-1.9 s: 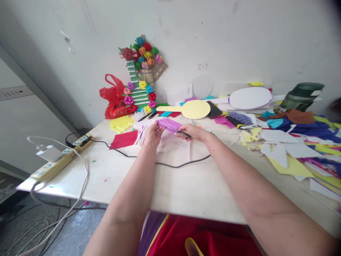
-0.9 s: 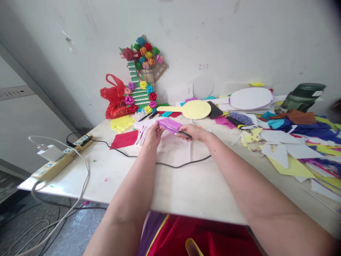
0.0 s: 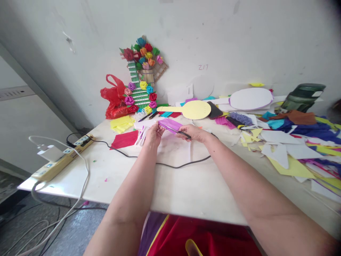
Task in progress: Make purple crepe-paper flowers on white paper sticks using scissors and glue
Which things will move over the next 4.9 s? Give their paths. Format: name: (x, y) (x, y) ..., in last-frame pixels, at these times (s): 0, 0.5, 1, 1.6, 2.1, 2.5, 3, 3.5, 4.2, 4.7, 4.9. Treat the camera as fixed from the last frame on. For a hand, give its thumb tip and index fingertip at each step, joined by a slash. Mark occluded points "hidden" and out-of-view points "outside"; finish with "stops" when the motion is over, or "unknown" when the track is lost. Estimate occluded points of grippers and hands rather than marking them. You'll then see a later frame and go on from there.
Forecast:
left hand: (158, 122)/(159, 124) (159, 123)/(159, 123) (164, 126)/(162, 122) (165, 125)/(164, 122) (162, 123)/(160, 120) (164, 124)/(162, 120) stops

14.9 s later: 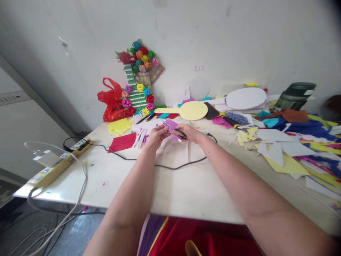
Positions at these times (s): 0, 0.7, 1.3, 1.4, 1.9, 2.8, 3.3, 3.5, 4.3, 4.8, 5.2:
black-handled scissors: (176, 131) (176, 125) (172, 138) (172, 139) (177, 139) stops
white paper stick wrapped in purple: (170, 132) (160, 129) (153, 126) (154, 126) (166, 128) (173, 119) (173, 118) (172, 117) (172, 123) stops
left hand: (169, 129)/(168, 127) (156, 126)/(155, 123) (146, 123)/(145, 120) (150, 123)/(147, 118) (162, 126)/(160, 121) (169, 127)/(168, 132) (176, 134)/(174, 136) (170, 127)/(166, 135) (170, 126)/(165, 132) (170, 127)/(170, 131) (166, 123)/(164, 132)
right hand: (171, 134)/(177, 135) (173, 126)/(175, 129) (169, 140)/(172, 138) (171, 141)/(173, 139) (178, 133)/(176, 134) (174, 125)/(176, 128) (174, 123)/(175, 127) (173, 125)/(175, 127) (172, 127)/(174, 130) stops

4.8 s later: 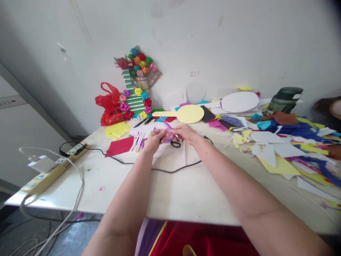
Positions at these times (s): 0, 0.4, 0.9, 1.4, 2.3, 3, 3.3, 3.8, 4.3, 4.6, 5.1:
white paper stick wrapped in purple: (168, 127) (167, 126) (166, 126) (165, 126) (165, 131) (161, 132) stops
white corded hot glue gun: hidden hidden hidden hidden hidden hidden (190, 133) (190, 130) (183, 121) stops
left hand: (167, 130)/(167, 134) (164, 127)/(161, 135) (166, 130)/(166, 133) (161, 126)/(162, 136) (163, 127)/(164, 131) (161, 127)/(161, 130) (160, 128)/(161, 130) (160, 128)/(161, 130) (160, 128)/(160, 132) stops
right hand: (169, 131)/(172, 134) (168, 132)/(171, 134) (168, 132)/(170, 135) (167, 133)/(171, 135) (166, 133)/(168, 138) (185, 132)/(185, 128) (191, 137)/(192, 131) (195, 133)/(196, 130) (180, 131)/(184, 131) stops

